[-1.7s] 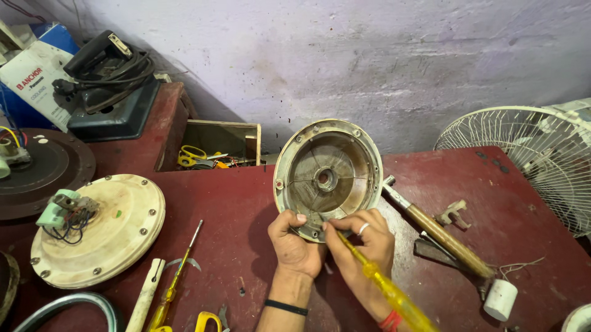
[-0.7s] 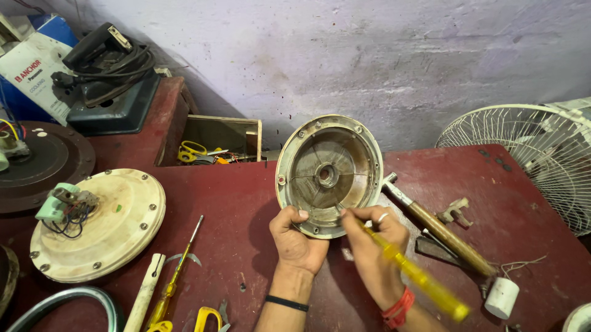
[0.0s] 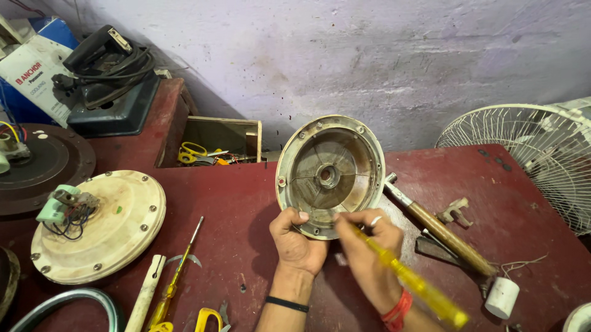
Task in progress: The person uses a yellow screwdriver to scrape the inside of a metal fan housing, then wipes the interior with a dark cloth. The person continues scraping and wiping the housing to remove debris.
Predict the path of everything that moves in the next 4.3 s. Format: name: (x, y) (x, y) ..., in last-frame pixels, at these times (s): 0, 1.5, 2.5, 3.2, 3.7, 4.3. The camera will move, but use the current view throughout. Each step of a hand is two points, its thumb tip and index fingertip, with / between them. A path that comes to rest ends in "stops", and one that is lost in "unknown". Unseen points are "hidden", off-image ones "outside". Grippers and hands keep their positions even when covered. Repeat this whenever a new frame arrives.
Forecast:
large yellow screwdriver: (406, 275) (421, 260) (385, 278) (406, 270) (406, 273) (398, 274)
left hand: (302, 213)/(314, 188) (302, 217)/(314, 191) (300, 213)/(312, 187) (301, 215)/(313, 189) (298, 204)/(312, 183) (299, 201)/(315, 182)

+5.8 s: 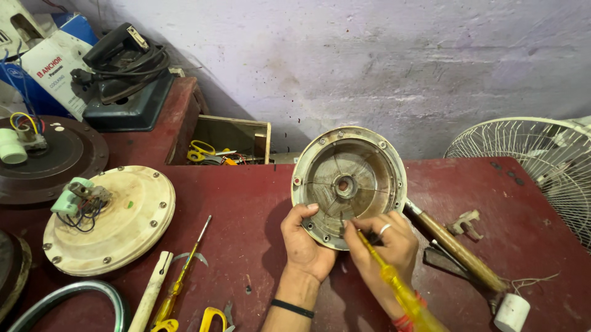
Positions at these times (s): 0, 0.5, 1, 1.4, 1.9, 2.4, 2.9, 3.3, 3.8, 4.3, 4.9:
large yellow screwdriver: (395, 281) (416, 279) (421, 279) (421, 279) (423, 280) (417, 279) (406, 284) (408, 278) (412, 278) (409, 279) (406, 280)

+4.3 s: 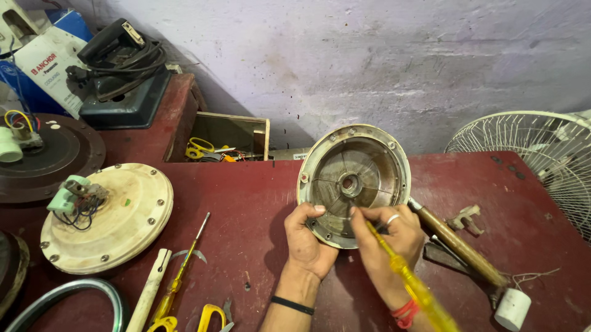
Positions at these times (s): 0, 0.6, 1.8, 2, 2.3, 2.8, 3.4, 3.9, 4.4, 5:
large yellow screwdriver: (409, 279) (406, 279) (395, 288) (402, 289) (392, 290) (401, 287) (392, 289) (388, 289) (398, 291) (394, 288)

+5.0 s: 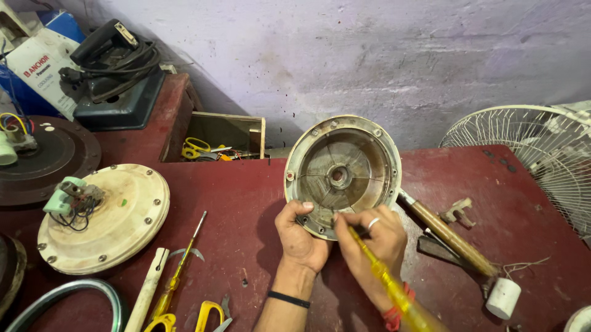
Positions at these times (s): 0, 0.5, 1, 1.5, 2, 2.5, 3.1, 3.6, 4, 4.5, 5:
round metal fan housing: (343, 176) (342, 178) (343, 178) (342, 179) (342, 178) (341, 178) (319, 175) (326, 176) (328, 175) (335, 170) (336, 177)
large yellow screwdriver: (388, 279) (385, 278) (391, 277) (391, 273) (397, 267) (407, 268) (387, 302) outside stops
dark grey cloth: hidden hidden hidden hidden hidden hidden outside outside (369, 314) (334, 294) (354, 287)
left hand: (306, 203)/(320, 183) (307, 203)/(320, 182) (308, 204)/(321, 183) (307, 204)/(321, 182) (307, 205)/(321, 184) (306, 204)/(322, 181) (292, 196)/(300, 174) (296, 199)/(303, 175) (296, 199)/(306, 176) (306, 191)/(319, 184) (300, 191)/(315, 174)
right hand: (343, 212)/(350, 215) (342, 212)/(350, 217) (342, 214)/(349, 217) (342, 214)/(350, 215) (343, 211)/(351, 214) (347, 210)/(354, 211) (407, 295)/(413, 288) outside/(399, 320) (367, 255)/(363, 229) (331, 216)/(335, 215) (355, 206)/(360, 195)

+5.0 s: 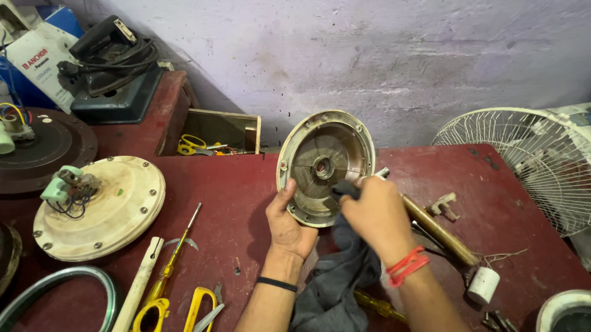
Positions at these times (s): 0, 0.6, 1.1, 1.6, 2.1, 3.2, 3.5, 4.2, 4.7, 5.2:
dark grey cloth: (340, 272) (336, 264) (344, 270) (323, 267) (343, 264) (322, 250) (322, 280) (328, 266) (329, 272) (341, 257)
left hand: (291, 181)/(306, 165) (282, 177)/(305, 162) (273, 178)/(297, 161) (263, 181)/(306, 173) (285, 185)/(306, 164) (271, 178)/(297, 164) (263, 176)/(297, 166) (278, 177)/(303, 162) (278, 176)/(307, 161) (268, 174)/(299, 156)
right hand: (344, 196)/(349, 186) (337, 181)/(333, 167) (366, 198)/(366, 187) (315, 208)/(297, 185) (368, 196)/(369, 175) (324, 191)/(316, 170) (310, 225)/(302, 199) (341, 207)/(323, 165) (333, 204)/(335, 180) (348, 183)/(345, 175)

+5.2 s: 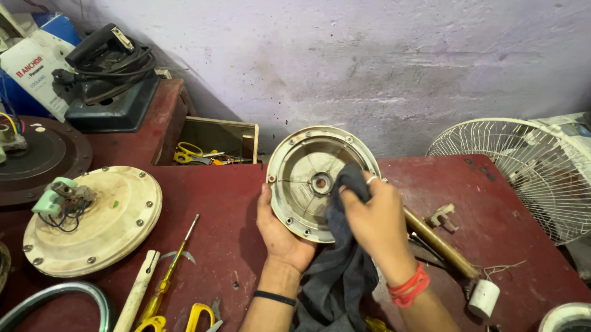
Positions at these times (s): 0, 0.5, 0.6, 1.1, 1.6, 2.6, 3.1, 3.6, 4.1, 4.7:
dark grey cloth: (340, 267) (328, 285) (329, 285) (329, 280) (330, 278) (339, 252) (331, 278) (330, 281) (333, 279) (327, 284)
left hand: (266, 184)/(296, 165) (274, 184)/(308, 169) (274, 184)/(308, 170) (272, 184)/(305, 169) (277, 184)/(307, 170) (266, 183)/(297, 164) (270, 182)/(305, 168) (271, 183)/(303, 169) (274, 184)/(304, 168) (281, 186)/(307, 174)
right hand: (345, 192)/(343, 184) (323, 217)/(331, 174) (324, 215)/(332, 174) (324, 207)/(329, 179) (327, 210)/(327, 174) (375, 177)/(376, 161) (329, 206)/(332, 177) (319, 222)/(325, 175) (349, 220)/(328, 185) (334, 231)/(331, 178)

